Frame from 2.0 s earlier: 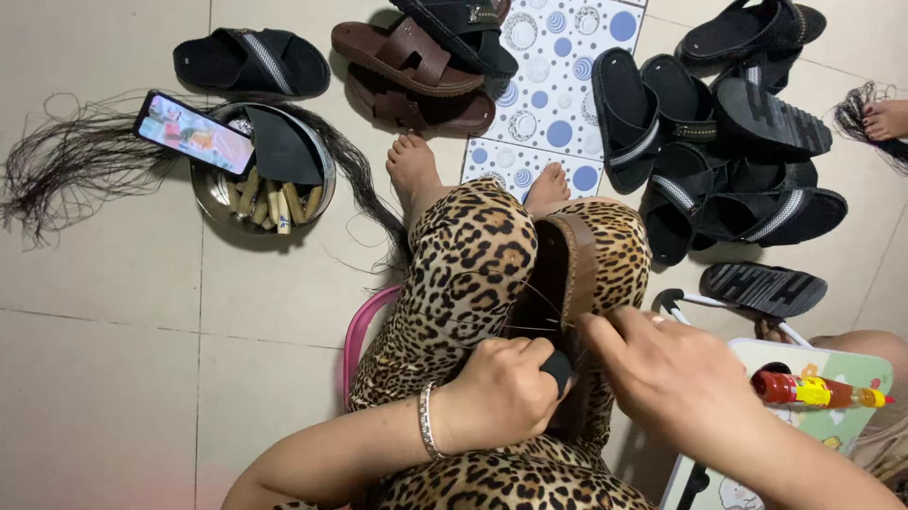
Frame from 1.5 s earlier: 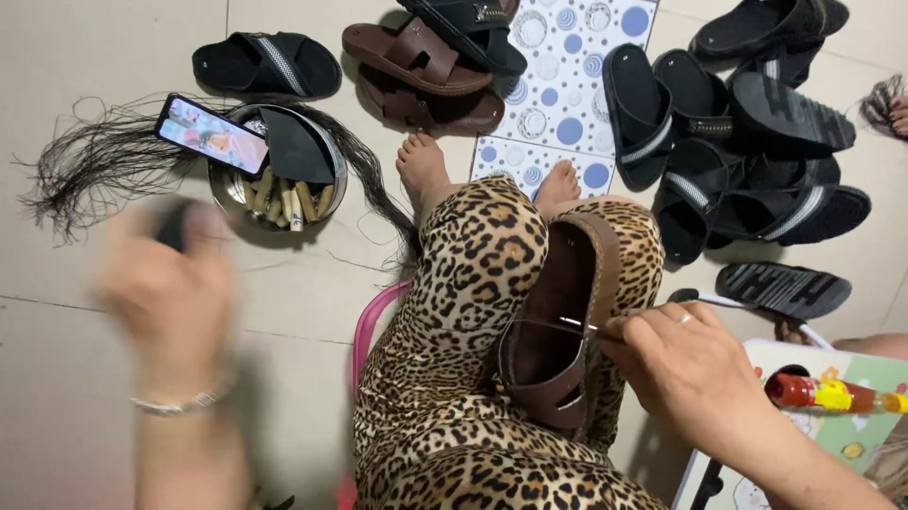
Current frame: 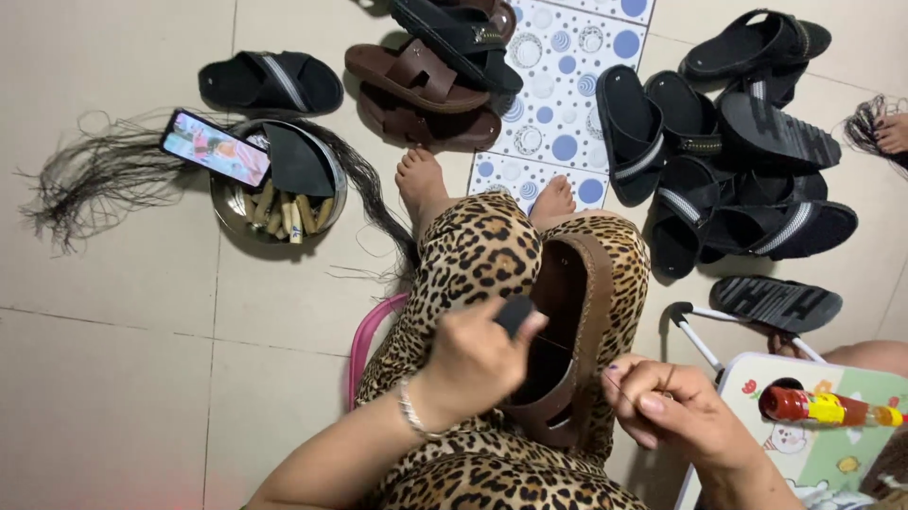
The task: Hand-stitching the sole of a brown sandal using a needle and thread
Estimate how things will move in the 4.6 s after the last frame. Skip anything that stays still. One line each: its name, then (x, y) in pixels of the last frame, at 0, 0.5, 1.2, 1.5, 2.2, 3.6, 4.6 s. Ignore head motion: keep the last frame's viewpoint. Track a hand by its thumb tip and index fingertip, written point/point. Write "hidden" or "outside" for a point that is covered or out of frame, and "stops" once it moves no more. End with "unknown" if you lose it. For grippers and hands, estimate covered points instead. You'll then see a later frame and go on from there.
brown sandal: (562, 337) (562, 315) (562, 315) (562, 315) (563, 332) (563, 342) (558, 351)
stitching awl needle: (661, 380) (680, 376) (711, 370) (727, 367) (630, 350) (782, 409) (709, 344)
strand of stitching thread: (553, 344) (542, 348) (537, 321) hidden hidden hidden (559, 344)
left hand: (545, 325)/(519, 341) (471, 379)/(420, 387) (369, 172)/(383, 194) (561, 386)/(529, 363) (569, 356)/(587, 274) (552, 321)/(561, 292) (547, 311)/(523, 316)
right hand: (641, 397)/(632, 410) (824, 283)/(818, 286) (651, 312)/(634, 344) (690, 379)/(674, 346) (661, 379)/(598, 327) (718, 407)/(727, 439) (667, 353)/(648, 356)

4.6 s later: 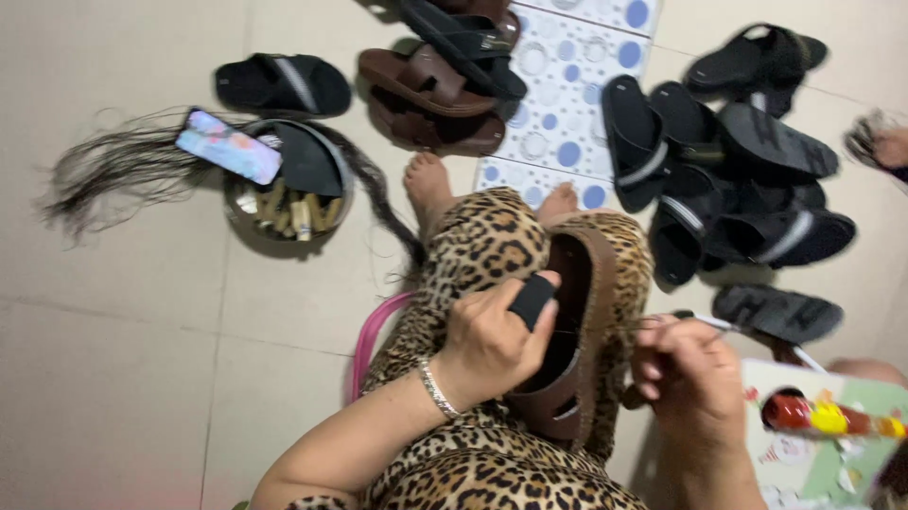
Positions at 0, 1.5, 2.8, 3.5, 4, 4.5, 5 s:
brown sandal: (566, 337) (560, 333) (569, 327) (570, 326) (580, 326) (582, 329) (578, 302)
stitching awl needle: (712, 337) hidden (643, 341) (597, 330) (635, 339) (680, 350) hidden
strand of stitching thread: (565, 336) hidden hidden (567, 330) (575, 330) (584, 330) (592, 330)
left hand: (554, 301)/(530, 306) (441, 231)/(526, 229) (578, 367)/(592, 261) (569, 330)/(569, 327) (597, 341)/(603, 272) (571, 304)/(574, 274) (582, 343)/(595, 313)
right hand: (671, 346)/(651, 350) (618, 362)/(619, 318) (663, 372)/(609, 322) (607, 344)/(609, 302) (635, 350)/(617, 355) (636, 345)/(619, 352) (615, 321)/(618, 335)

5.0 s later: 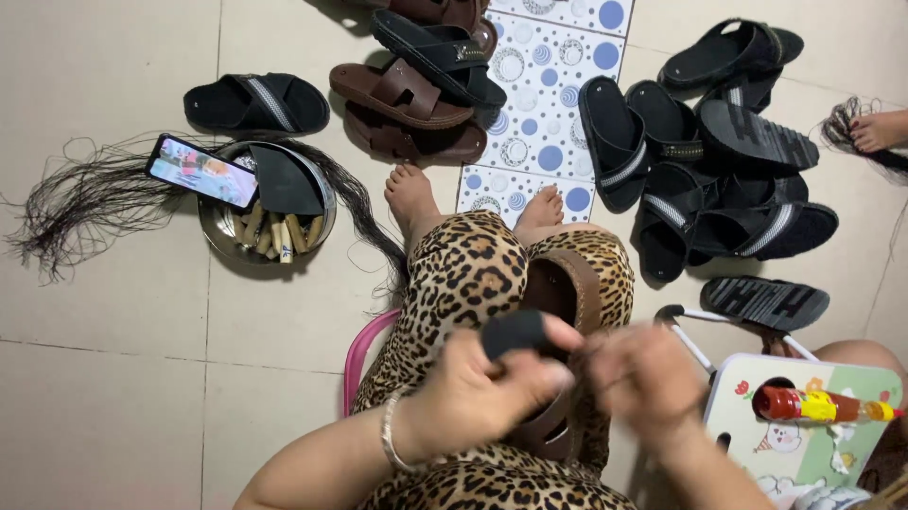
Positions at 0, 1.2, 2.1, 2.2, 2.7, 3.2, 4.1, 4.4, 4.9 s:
brown sandal: (559, 340) (559, 340) (547, 361) (555, 357) (556, 357) (550, 369) (548, 375) (546, 363) (539, 360)
stitching awl needle: hidden (711, 343) (592, 341) (592, 340) (659, 358) (643, 370) (610, 394) hidden hidden
strand of stitching thread: (579, 354) (536, 338) (559, 342) (561, 343) hidden hidden (561, 356) (542, 337) (438, 269)
left hand: (566, 377)/(579, 344) (352, 267)/(372, 269) (565, 372)/(555, 312) (550, 350)/(519, 370) (541, 347)/(554, 322) (545, 323)/(551, 293) (536, 335)/(545, 303) (519, 358)/(526, 353) (402, 204)/(456, 193)
right hand: (603, 339)/(606, 353) (710, 360)/(708, 290) (582, 361)/(591, 326) (588, 360)/(594, 315) (684, 395)/(644, 338) (716, 425)/(709, 433) (621, 398)/(602, 400) (770, 289)/(763, 293) (597, 379)/(587, 348)

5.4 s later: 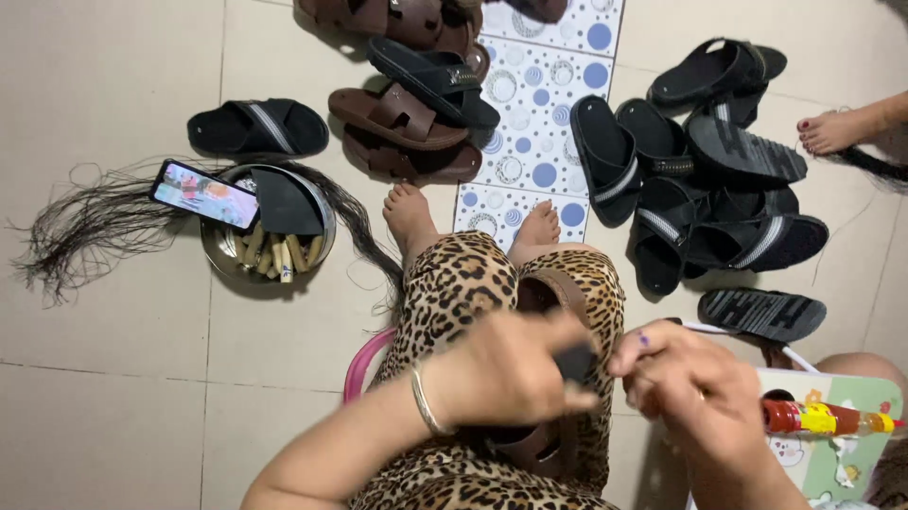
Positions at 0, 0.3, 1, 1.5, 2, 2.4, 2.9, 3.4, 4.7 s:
stitching awl needle: hidden hidden (570, 341) (578, 349) (577, 351) (674, 370) (665, 372) (654, 374) hidden
strand of stitching thread: (502, 332) (524, 344) hidden hidden (553, 351) (555, 352) hidden hidden (528, 360)
left hand: (579, 383)/(573, 316) (293, 239)/(289, 258) (569, 390)/(547, 281) (560, 406)/(554, 381) (538, 343)/(551, 338) (548, 339)/(540, 317) (546, 328)/(547, 289) (534, 325)/(506, 360) (495, 393)/(447, 403)
right hand: (662, 367)/(640, 387) (629, 390)/(603, 341) (596, 367)/(597, 346) (596, 368)/(584, 322) (589, 366)/(582, 322) (675, 378)/(650, 331) (615, 390)/(610, 373) (608, 375)/(604, 376) unknown

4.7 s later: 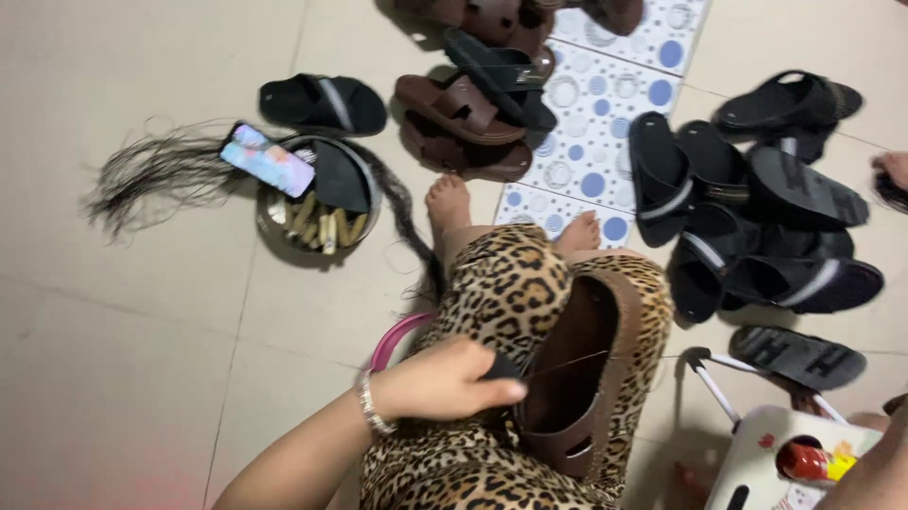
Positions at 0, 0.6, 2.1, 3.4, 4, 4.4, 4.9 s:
stitching awl needle: hidden hidden (619, 353) (714, 378) outside hidden hidden
strand of stitching thread: (567, 360) (587, 328) (597, 349) hidden (571, 352) (525, 277) (555, 313)
left hand: (531, 386)/(480, 389) (431, 146)/(447, 180) (595, 355)/(567, 357) (595, 320)/(588, 313) (531, 360)/(517, 355) (515, 230)/(559, 242) (618, 355)/(578, 324)

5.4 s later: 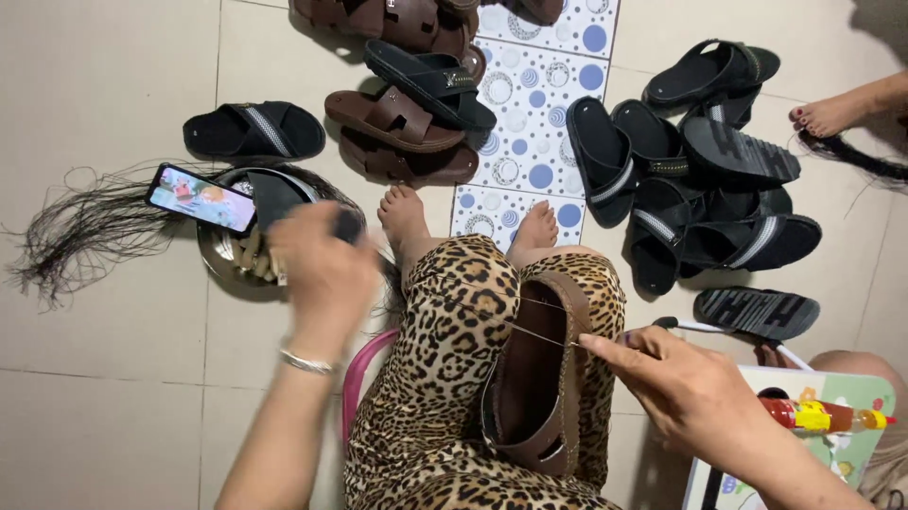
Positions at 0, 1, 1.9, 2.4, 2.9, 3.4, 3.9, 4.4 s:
brown sandal: (538, 375) (535, 376) (538, 375) (555, 323) (541, 373) (539, 372) (546, 373) (558, 325)
stitching awl needle: hidden (572, 335) (582, 333) (610, 335) (613, 336) (615, 337) (617, 339) (609, 337)
strand of stitching thread: (533, 333) (527, 340) (514, 343) (547, 339) (568, 336) (519, 342) hidden hidden
left hand: (380, 238)/(342, 214) (402, 273)/(382, 250) (390, 274)/(376, 245) (577, 408)/(582, 382) (542, 311)/(532, 298) (366, 220)/(360, 217) (522, 347)/(508, 380) (569, 409)/(582, 385)
right hand: (625, 372)/(587, 335) (599, 341)/(593, 319) (591, 347)/(590, 317) (616, 347)/(599, 312) (753, 282)/(733, 316) (627, 366)/(601, 329) (632, 362)/(583, 328) (609, 351)/(598, 313)

